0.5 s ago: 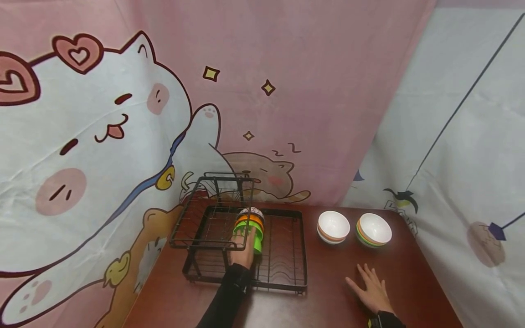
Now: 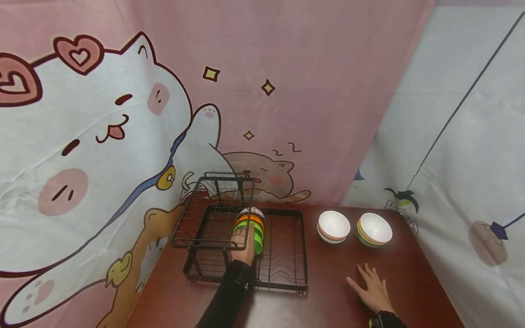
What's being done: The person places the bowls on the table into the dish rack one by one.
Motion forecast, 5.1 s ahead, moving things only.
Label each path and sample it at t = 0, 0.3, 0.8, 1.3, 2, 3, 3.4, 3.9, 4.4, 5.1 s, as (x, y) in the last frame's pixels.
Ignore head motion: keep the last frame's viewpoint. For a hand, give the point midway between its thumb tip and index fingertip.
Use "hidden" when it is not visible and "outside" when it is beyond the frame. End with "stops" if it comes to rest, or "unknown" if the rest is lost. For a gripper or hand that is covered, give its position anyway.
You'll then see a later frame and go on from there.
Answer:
white bowl: (334, 224) (334, 224) (334, 224) (334, 224) (334, 224) (334, 224) (334, 225) (333, 243) (332, 246) (360, 238)
orange plastic bowl: (332, 238) (332, 238) (332, 238) (332, 238) (332, 238) (332, 238) (327, 237) (324, 256) (327, 248) (327, 248)
left hand: (249, 233) (249, 234) (256, 240) (267, 277) (253, 313) stops

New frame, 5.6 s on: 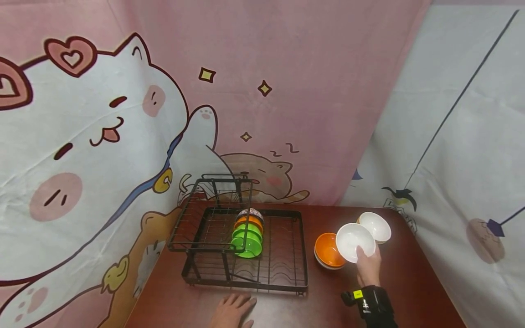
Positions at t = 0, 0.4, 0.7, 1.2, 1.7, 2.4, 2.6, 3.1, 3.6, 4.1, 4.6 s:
white bowl: (355, 242) (327, 236) (299, 246) (297, 245) (266, 248) (251, 252) (251, 253) (241, 249) stops
left hand: (255, 316) (286, 264) (290, 243) (285, 240) (250, 240) (244, 248) (246, 246) (264, 259) (269, 318) (263, 321) (263, 321)
right hand: (366, 243) (338, 231) (308, 238) (307, 239) (364, 249) (383, 258) (379, 259) (365, 253) (359, 280) (359, 274) (345, 256)

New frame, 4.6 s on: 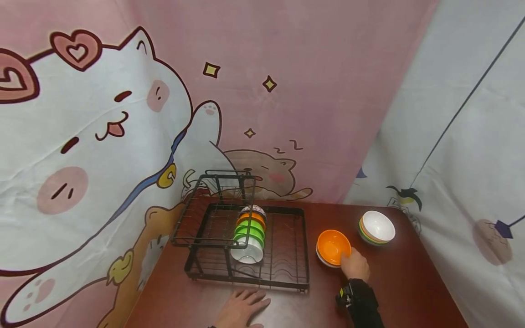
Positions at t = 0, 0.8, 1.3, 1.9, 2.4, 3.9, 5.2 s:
orange plastic bowl: (334, 247) (367, 242) (329, 235) (304, 240) (298, 244) (254, 258) (246, 259)
left hand: (264, 317) (264, 317) (264, 317) (278, 295) (288, 241) (248, 256) (264, 314)
right hand: (348, 255) (369, 242) (340, 234) (312, 234) (305, 237) (368, 262) (361, 274)

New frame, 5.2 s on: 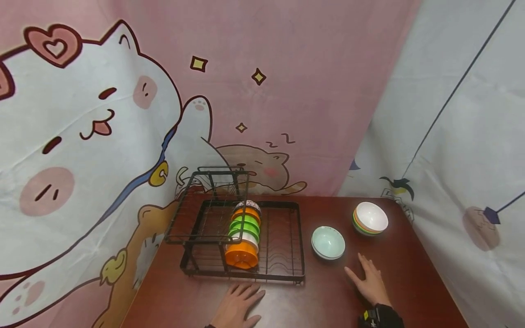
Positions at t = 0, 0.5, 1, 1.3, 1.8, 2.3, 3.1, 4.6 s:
pale mint bowl: (328, 241) (328, 241) (325, 244) (328, 245) (341, 245) (361, 239) (296, 242) (279, 205)
right hand: (356, 265) (351, 246) (345, 245) (347, 239) (361, 242) (372, 246) (312, 236) (393, 274)

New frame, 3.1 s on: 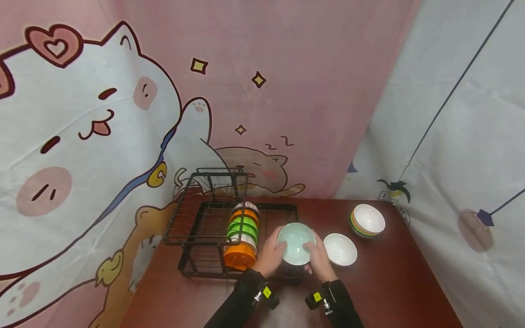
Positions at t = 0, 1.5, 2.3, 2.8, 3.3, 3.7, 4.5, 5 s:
pale mint bowl: (296, 243) (277, 207) (281, 215) (284, 214) (277, 213) stops
white bowl: (340, 250) (340, 250) (340, 250) (340, 250) (340, 250) (340, 250) (332, 248) (351, 241)
left hand: (288, 236) (273, 203) (277, 208) (285, 208) (276, 283) (250, 314) stops
right hand: (311, 238) (390, 275) (389, 280) (386, 282) (386, 282) (385, 281) (350, 257) (364, 253)

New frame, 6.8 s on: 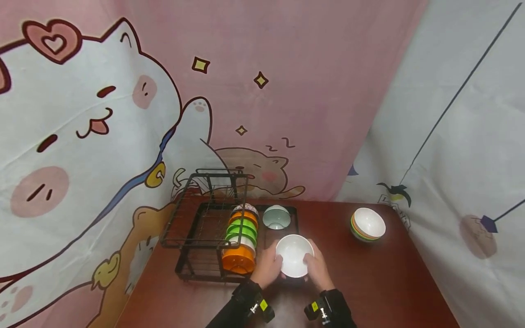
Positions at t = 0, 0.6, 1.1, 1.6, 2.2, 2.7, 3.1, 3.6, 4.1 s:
white bowl: (294, 255) (285, 219) (283, 218) (281, 223) (280, 224) stops
left hand: (282, 251) (279, 216) (282, 218) (275, 218) (278, 223) (256, 297) (243, 308) stops
right hand: (304, 251) (341, 258) (366, 282) (364, 284) (365, 284) (365, 285) (366, 284) (397, 234) (383, 240)

